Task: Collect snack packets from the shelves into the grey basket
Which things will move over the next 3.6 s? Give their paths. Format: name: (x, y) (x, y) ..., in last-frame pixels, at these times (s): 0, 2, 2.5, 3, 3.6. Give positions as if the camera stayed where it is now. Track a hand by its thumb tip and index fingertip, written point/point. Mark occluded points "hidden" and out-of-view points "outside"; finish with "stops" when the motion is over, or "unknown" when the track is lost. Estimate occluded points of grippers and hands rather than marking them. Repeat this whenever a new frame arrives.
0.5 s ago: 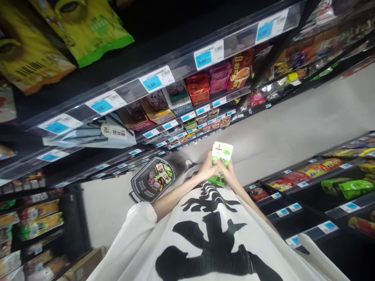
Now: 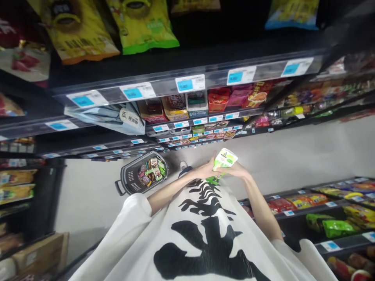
left hand: (223, 174)/(219, 152) (201, 140)/(203, 133) (142, 177)/(143, 180) (135, 193)/(137, 189) (155, 177)/(157, 176)
right hand: (218, 171)/(217, 162) (193, 137)/(194, 133) (150, 175)/(155, 172) (138, 168)/(142, 165) (149, 174)/(143, 169)

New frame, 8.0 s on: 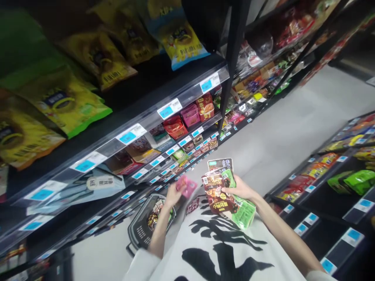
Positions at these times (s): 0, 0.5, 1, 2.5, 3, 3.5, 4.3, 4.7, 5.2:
pink snack packet: (186, 186) hidden hidden (191, 114) stops
dark brown snack packet with yellow lettering: (219, 197) (223, 191) (223, 187) (222, 186) (223, 185) (222, 184) (221, 180) (219, 181) (207, 187)
bunch of green and cream snack packets: (241, 209) (242, 208) (241, 203) (240, 201) (240, 201) (240, 200) (238, 199) (237, 197) (232, 191)
pair of black snack packets: (220, 167) (230, 163) (229, 160) (229, 159) (230, 159) (230, 158) (229, 157) (226, 156) (226, 160)
right hand: (221, 190)/(218, 177) (225, 184)/(228, 174) (226, 179)/(227, 171) (224, 177)/(226, 170) (225, 178)/(226, 171) (225, 179)/(227, 169) (224, 177)/(225, 168) (222, 175)/(223, 168) (222, 174)/(225, 168)

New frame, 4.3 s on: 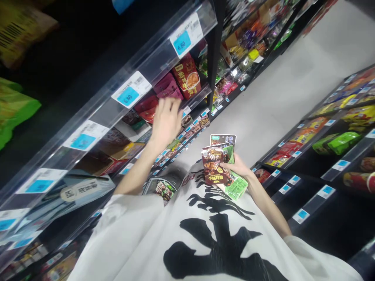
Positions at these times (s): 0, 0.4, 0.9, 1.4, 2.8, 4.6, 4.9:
dark brown snack packet with yellow lettering: (216, 168) (214, 169) (201, 178) (204, 161) (195, 192) hidden hidden
bunch of green and cream snack packets: (234, 185) (233, 184) (227, 178) (226, 170) (228, 168) (231, 169) (228, 169)
pair of black snack packets: (223, 141) (220, 141) (219, 145) (218, 137) (227, 140) (232, 143) (227, 142)
left hand: (180, 105)/(178, 94) (208, 157)/(205, 154) (188, 176)/(195, 181) (198, 152)/(196, 150) (195, 200)/(207, 178) (178, 130)/(175, 125) (187, 145)/(190, 143)
right hand: (219, 165)/(219, 154) (216, 163)/(217, 153) (217, 162)/(219, 153) (223, 152)/(216, 153) (224, 155)/(224, 149) (229, 159)/(230, 154) (225, 158)/(226, 152)

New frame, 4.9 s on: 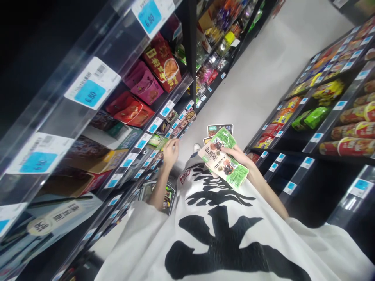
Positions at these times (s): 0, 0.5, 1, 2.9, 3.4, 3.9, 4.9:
bunch of green and cream snack packets: (224, 159) (219, 157) (227, 165) (227, 162) (220, 164) (227, 167) (220, 168)
left hand: (176, 142)/(180, 139) (196, 149)/(198, 146) (219, 157)/(227, 155) (208, 168)/(219, 170) (201, 153)/(205, 152) (210, 169)/(215, 171) (195, 174)/(198, 174)

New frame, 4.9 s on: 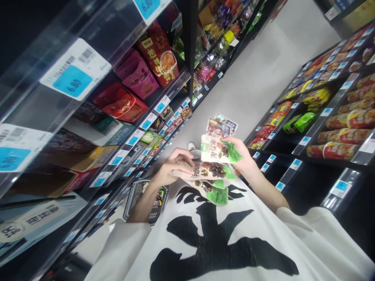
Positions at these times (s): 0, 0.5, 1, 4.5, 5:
bunch of green and cream snack packets: (216, 169) (207, 173) (189, 181) (234, 185) (208, 174)
pair of black snack packets: (220, 129) (209, 133) (215, 127) (252, 165) (251, 157)
left hand: (190, 175)/(193, 174) (186, 174)/(186, 174) (170, 173)/(182, 171) (248, 189)/(234, 177) (224, 170)/(209, 168)
right hand: (219, 139)/(222, 138) (209, 142)/(211, 136) (218, 134)/(213, 128) (250, 168)/(239, 166) unknown

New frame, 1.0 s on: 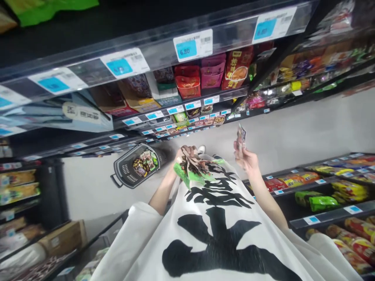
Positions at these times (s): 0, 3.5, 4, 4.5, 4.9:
bunch of green and cream snack packets: (192, 167) (226, 197) (210, 173) (247, 157) (255, 177)
pair of black snack packets: (241, 142) (251, 193) (255, 186) (259, 179) (272, 179)
left hand: (184, 150)/(191, 156) (236, 209)/(229, 192) (225, 179)/(214, 170) (260, 178)/(247, 156) (255, 186)/(254, 181)
right hand: (239, 149)/(238, 142) (249, 194)/(239, 187) unknown

